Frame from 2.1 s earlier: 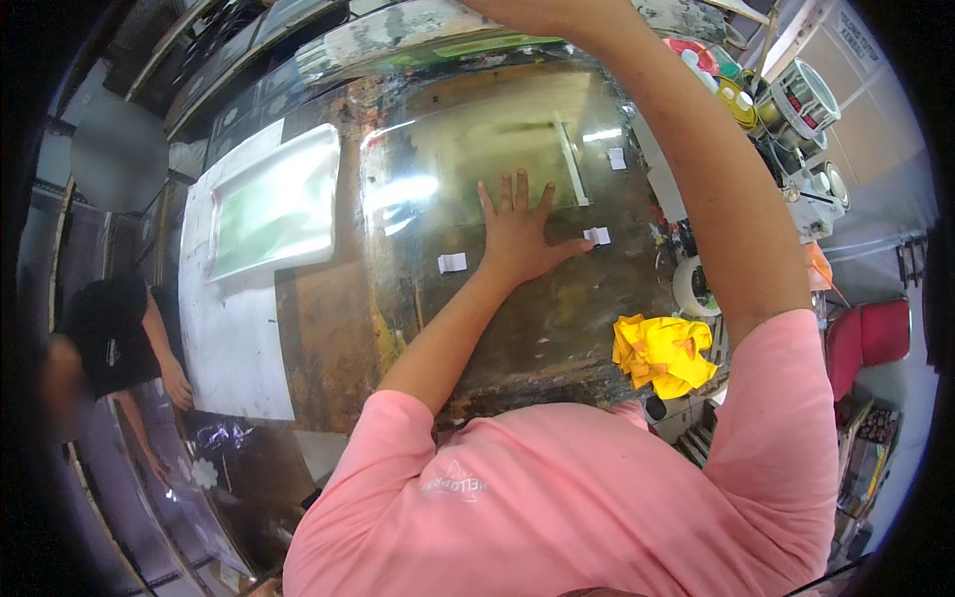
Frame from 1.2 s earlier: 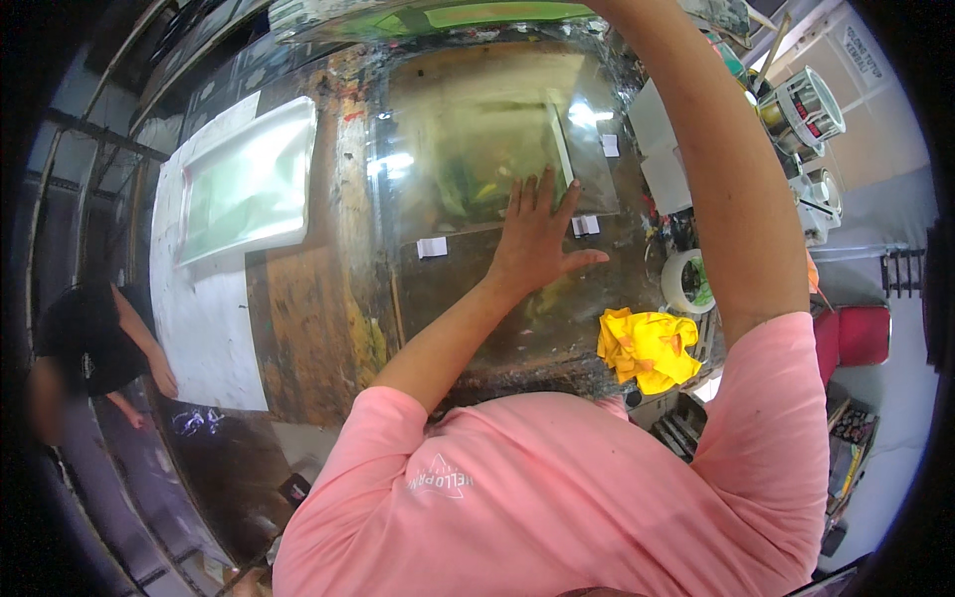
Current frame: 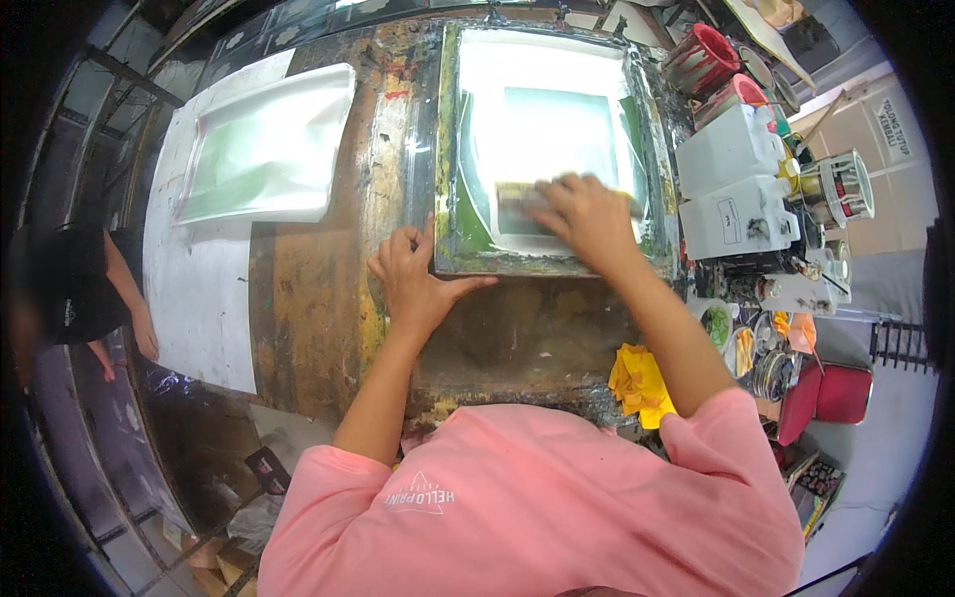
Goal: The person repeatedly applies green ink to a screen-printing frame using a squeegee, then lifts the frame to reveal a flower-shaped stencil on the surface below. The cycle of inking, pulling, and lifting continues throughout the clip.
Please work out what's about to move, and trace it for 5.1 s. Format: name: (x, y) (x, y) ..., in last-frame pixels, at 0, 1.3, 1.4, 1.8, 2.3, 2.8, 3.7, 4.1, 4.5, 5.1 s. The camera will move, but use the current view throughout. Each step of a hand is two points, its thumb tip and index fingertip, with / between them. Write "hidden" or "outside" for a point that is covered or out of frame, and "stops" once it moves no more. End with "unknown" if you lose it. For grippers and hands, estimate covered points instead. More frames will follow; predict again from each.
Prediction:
screen-printing frame: (549, 152) (557, 99) (570, 63) (575, 9) (576, 21) (556, 17) (575, 28) (559, 6) (557, 16) (535, 18)
wooden squeegee: (540, 196) (586, 80) (590, 29) (589, 11) outside outside outside hidden hidden hidden
clear plastic sheet: (553, 207) (553, 207) (553, 207) (557, 167) (416, 148) (246, 192) (118, 337) hidden hidden hidden
clear plastic sheet: hidden hidden hidden hidden hidden hidden (259, 151) (438, 138) (530, 163) (543, 172)
left hand: (489, 285)/(437, 230) (512, 212)/(385, 120) (518, 238)/(408, 133) (510, 262)/(449, 198) (314, 202)/(285, 179) (185, 238)/(145, 243) (284, 158)/(280, 163) (484, 196)/(455, 166) (611, 288)/(594, 203) (620, 304)/(608, 217)
right hand: (535, 213)/(548, 191) (585, 92)/(619, 78) (587, 35)/(626, 31) outside outside/(640, 2) outside/(655, 8) outside outside outside outside

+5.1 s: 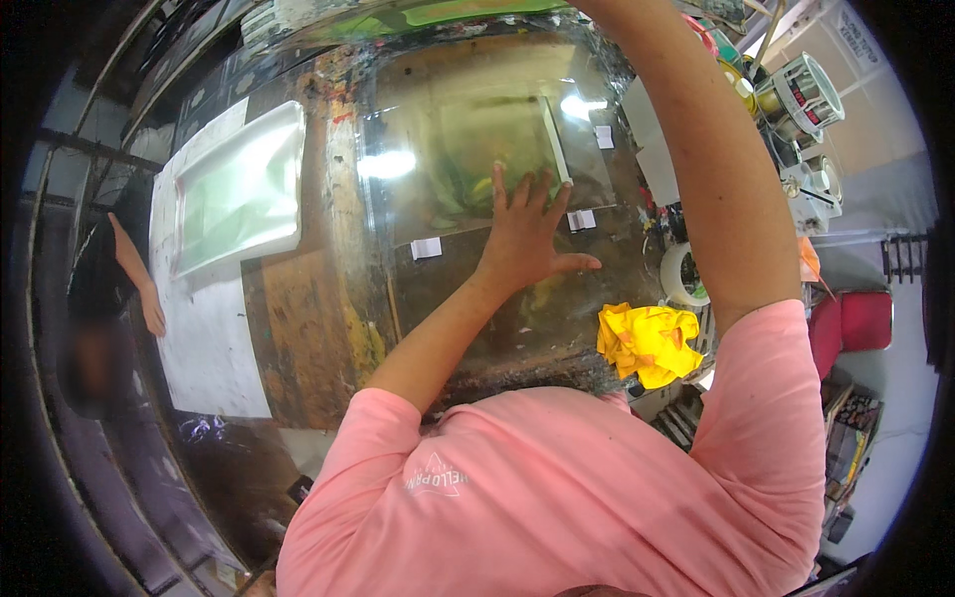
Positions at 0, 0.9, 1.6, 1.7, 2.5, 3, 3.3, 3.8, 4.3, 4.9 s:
screen-printing frame: (433, 15) (498, 130) (498, 130) (498, 130) (484, 83) outside (453, 2) (477, 18) (469, 3) (456, 8)
wooden squeegee: hidden (503, 215) (463, 54) (468, 65) (468, 56) (462, 22) (458, 1) outside outside hidden
clear plastic sheet: (492, 155) hidden hidden hidden (483, 170) (480, 141) (358, 160) (207, 248) (137, 399) (137, 399)
clear plastic sheet: hidden hidden hidden hidden hidden hidden hidden hidden (243, 198) (382, 158)
left hand: (595, 267)/(564, 184) (461, 262)/(395, 216) (465, 273)/(391, 216) (464, 272)/(390, 217) (437, 197)/(341, 154) (452, 193)/(403, 159) (282, 226)/(260, 207) (210, 282)/(184, 275) (289, 221)/(270, 201) (430, 216)/(401, 181)
right hand: outside (498, 228)/(514, 208) (461, 67)/(472, 55) (463, 74)/(474, 60) (459, 63)/(499, 42) outside outside outside outside outside

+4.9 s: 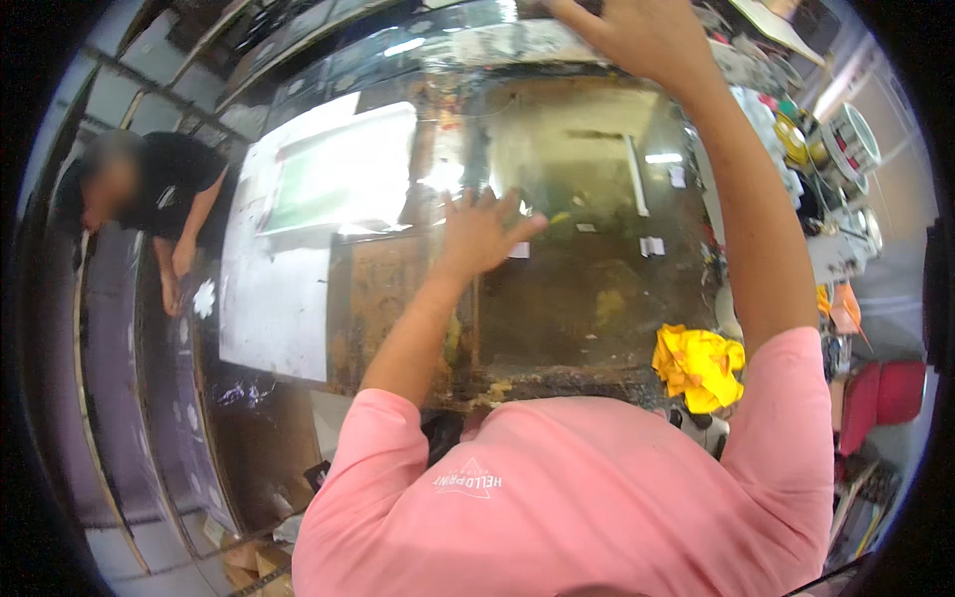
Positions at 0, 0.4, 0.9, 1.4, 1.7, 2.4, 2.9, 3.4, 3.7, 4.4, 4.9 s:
screen-printing frame: (567, 42) (553, 38) (549, 46) (563, 47) (573, 35) (585, 154) (585, 154) (585, 154) (593, 138) (565, 32) (569, 40)
wooden squeegee: hidden hidden hidden hidden hidden (583, 237) (563, 99) (583, 205) (587, 179) (580, 73) outside
clear plastic sheet: (485, 161) (581, 159) (585, 168) (582, 179) (582, 181) hidden hidden hidden hidden (597, 129) (405, 159)
left hand: (521, 218)/(497, 186) (651, 276)/(629, 201) (654, 282)/(634, 212) (651, 281)/(634, 217) (644, 265)/(627, 212) (538, 272)/(492, 221) (539, 277)/(486, 214) (538, 268)/(481, 211) (532, 214)/(471, 175) (544, 202)/(505, 168) (329, 206)/(314, 191)
right hand: (545, 0)/(592, 10) outside outside outside outside/(592, 5) (581, 249)/(595, 231) (560, 105)/(572, 96) (579, 212)/(596, 194) (587, 185)/(608, 164) outside outside

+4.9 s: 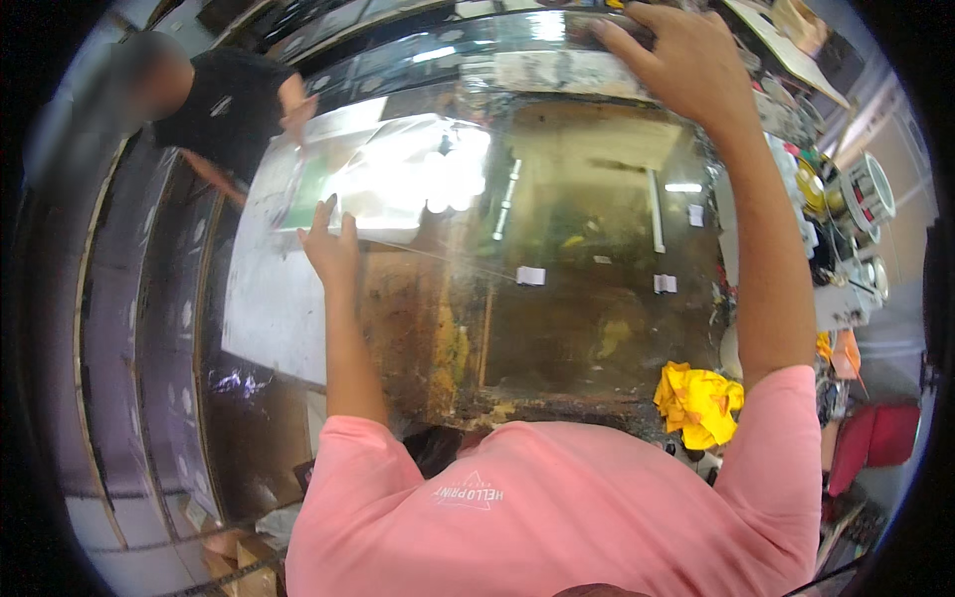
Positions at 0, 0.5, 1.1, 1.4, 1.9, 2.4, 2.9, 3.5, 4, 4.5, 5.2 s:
screen-printing frame: (604, 75) (611, 75) (602, 74) (603, 85) (581, 74) (579, 77) (600, 142) (606, 189) (606, 189) (614, 186) (600, 66)
wooden squeegee: (612, 30) (615, 31) (609, 30) hidden hidden hidden (609, 123) (594, 230) (589, 132) (600, 247) (608, 132)
clear plastic sheet: (433, 182) (235, 212) (235, 212) (235, 212) (235, 212) hidden hidden hidden hidden hidden hidden
clear plastic sheet: hidden (361, 181) (389, 170) (546, 201) (598, 208) (601, 211) (600, 224) hidden hidden hidden (613, 191)
left hand: (347, 216)/(333, 199) (386, 217)/(373, 188) (432, 192)/(425, 185) (617, 293)/(595, 225) (661, 320)/(649, 244) (661, 324)/(647, 253) (544, 192)/(504, 157) (549, 309)/(508, 253) (554, 306)/(502, 239) (555, 272)/(502, 218) (567, 265)/(524, 216)
right hand: (601, 32)/(638, 31) (611, 32)/(638, 17) (602, 28)/(631, 17) (598, 36)/(640, 45) (598, 12)/(639, 24) (600, 13)/(644, 28) (603, 125)/(638, 109) (594, 243)/(604, 224) (583, 140)/(596, 132) (604, 255)/(623, 235) (601, 21)/(638, 39)

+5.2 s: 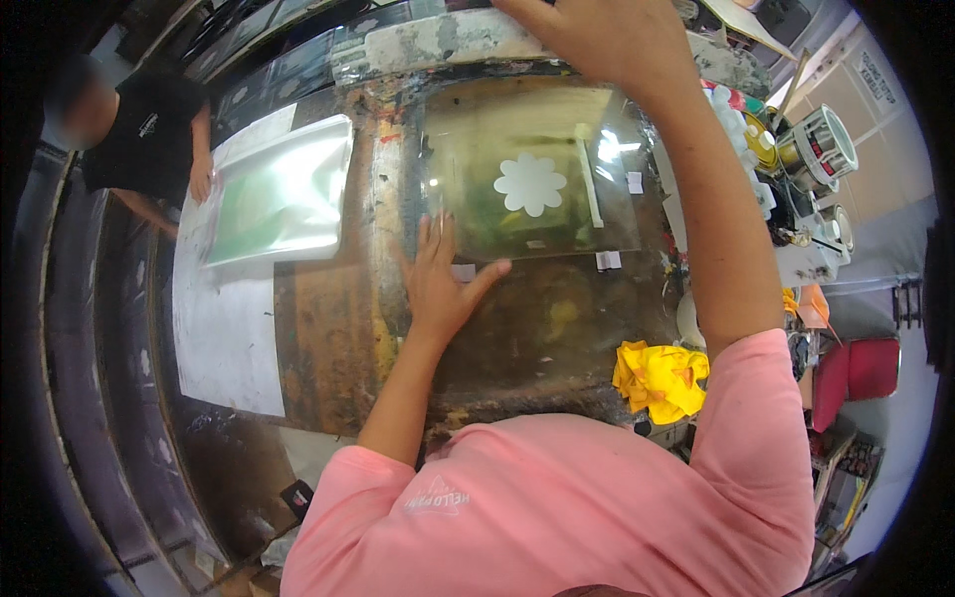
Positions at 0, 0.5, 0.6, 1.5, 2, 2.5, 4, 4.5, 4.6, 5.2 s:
screen-printing frame: (507, 37) (509, 43) (509, 48) (498, 42) (529, 59) (501, 57) (532, 166) (532, 166) (532, 166) (522, 97)
wooden squeegee: (521, 111) outside outside outside hidden hidden (507, 125) (525, 176) (532, 209) (519, 54)
clear plastic sheet: (530, 182) (351, 197) (300, 210) (139, 303) (139, 303) hidden hidden hidden hidden hidden
clear plastic sheet: hidden hidden hidden (280, 194) (481, 189) (528, 189) hidden hidden hidden (530, 187)
left hand: (499, 257)/(446, 210) (293, 238)/(274, 220) (255, 253)/(238, 238) (293, 212)/(292, 203) (565, 279)/(536, 207) (615, 297)/(586, 220) (487, 301)/(433, 239) (486, 296)/(428, 240) (486, 294)/(427, 239) (481, 253)/(414, 196)
right hand: outside/(549, 0) outside outside outside/(554, 1) (498, 5)/(547, 9) outside (505, 137)/(518, 124) (521, 193)/(535, 175) (527, 223)/(543, 202) (503, 60)/(544, 39)

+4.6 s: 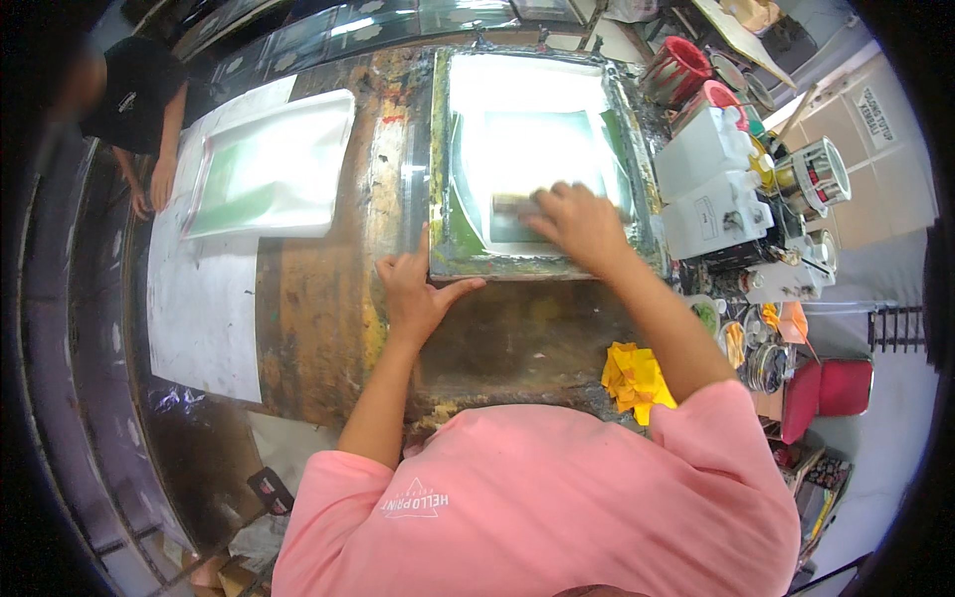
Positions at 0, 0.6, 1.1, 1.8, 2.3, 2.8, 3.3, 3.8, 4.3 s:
screen-printing frame: (540, 161) (550, 92) (543, 24) (538, 32) (547, 38) (553, 45) (544, 45) (530, 46) (548, 60)
wooden squeegee: (533, 204) (559, 49) outside outside outside outside hidden hidden hidden
clear plastic sheet: hidden (538, 183) (541, 172) (290, 173) (140, 182) (140, 182) (140, 182) hidden hidden
clear plastic sheet: hidden hidden hidden hidden (277, 172) (350, 156) (518, 179) (529, 188) (528, 190)
left hand: (480, 286)/(424, 225) (482, 244)/(418, 180) (484, 212)/(443, 170) (215, 227)/(192, 222) (317, 209)/(301, 183) (405, 193)/(393, 181) (597, 293)/(576, 216) (609, 304)/(594, 221) (606, 302)/(589, 238)
right hand: (527, 218)/(545, 199) (545, 52)/(583, 39) outside outside outside (544, 5)/outside outside/(596, 6) outside outside/(598, 4)

